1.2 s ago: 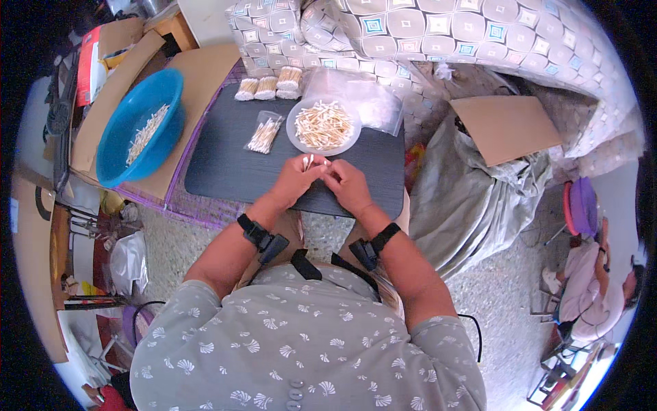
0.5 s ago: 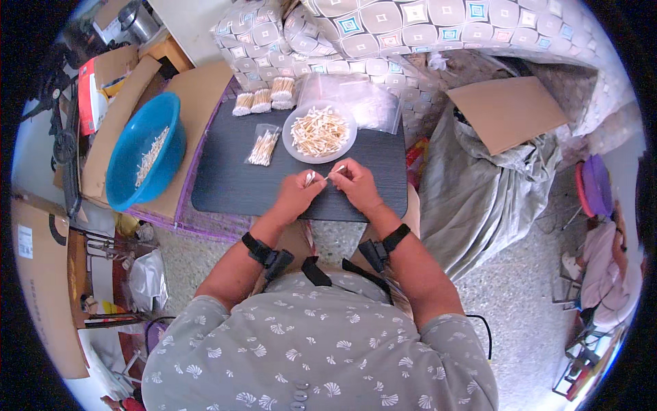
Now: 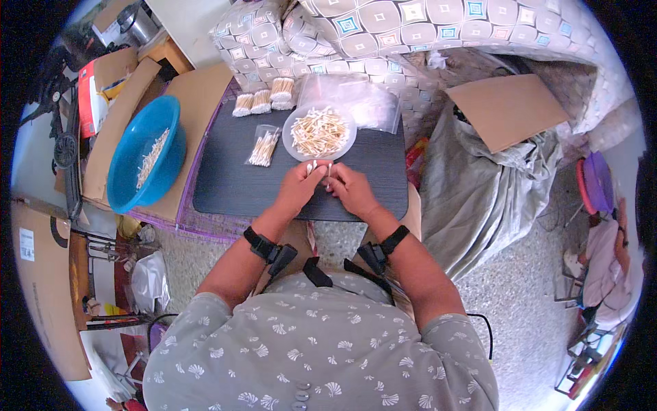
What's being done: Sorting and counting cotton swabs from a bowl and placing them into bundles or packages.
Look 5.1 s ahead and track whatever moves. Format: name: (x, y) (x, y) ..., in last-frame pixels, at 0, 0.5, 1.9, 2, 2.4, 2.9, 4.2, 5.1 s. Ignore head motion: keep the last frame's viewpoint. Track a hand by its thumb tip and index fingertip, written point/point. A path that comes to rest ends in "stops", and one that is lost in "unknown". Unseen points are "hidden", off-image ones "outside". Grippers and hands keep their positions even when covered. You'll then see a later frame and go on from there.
small bunch of cotton swabs: (311, 169) (314, 168) (301, 171) (300, 169) (304, 170) (287, 163) (305, 174) (307, 167)
single cotton swab: hidden hidden hidden hidden (320, 115) (331, 105) (335, 161) (320, 170)
left hand: (322, 170)/(329, 166) (326, 168)/(334, 165) (304, 170)/(309, 169) (304, 170)/(308, 168) (308, 170)/(312, 170) (298, 163)/(303, 161) (316, 172)/(325, 176) (318, 169)/(331, 170)
right hand: (329, 179)/(329, 178) (328, 182)/(332, 179) (321, 106)/(325, 104) (321, 106)/(324, 103) (318, 115)/(320, 113) (331, 107)/(328, 100) (331, 167)/(335, 166) (323, 181)/(328, 176)

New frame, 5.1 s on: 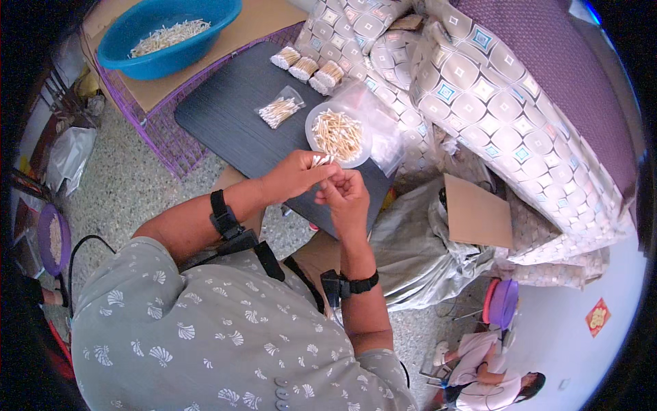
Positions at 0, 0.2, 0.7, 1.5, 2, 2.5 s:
small bunch of cotton swabs: (321, 160) (310, 150) (283, 141) (285, 137) (312, 149) (311, 164)
single cotton swab: (330, 171) (316, 171) hidden hidden hidden hidden
single cotton swab: hidden hidden hidden (356, 145) (323, 180) (326, 187)
left hand: (331, 169)/(338, 177) (320, 158)/(320, 174) (292, 146)/(297, 150) (296, 139)/(303, 145) (329, 153)/(339, 168) (332, 179)/(328, 187)
right hand: (325, 181)/(330, 180) (328, 177)/(333, 175) (358, 144)/(360, 140) (360, 140)/(357, 146) (325, 178)/(317, 181) (322, 188)/(323, 193)

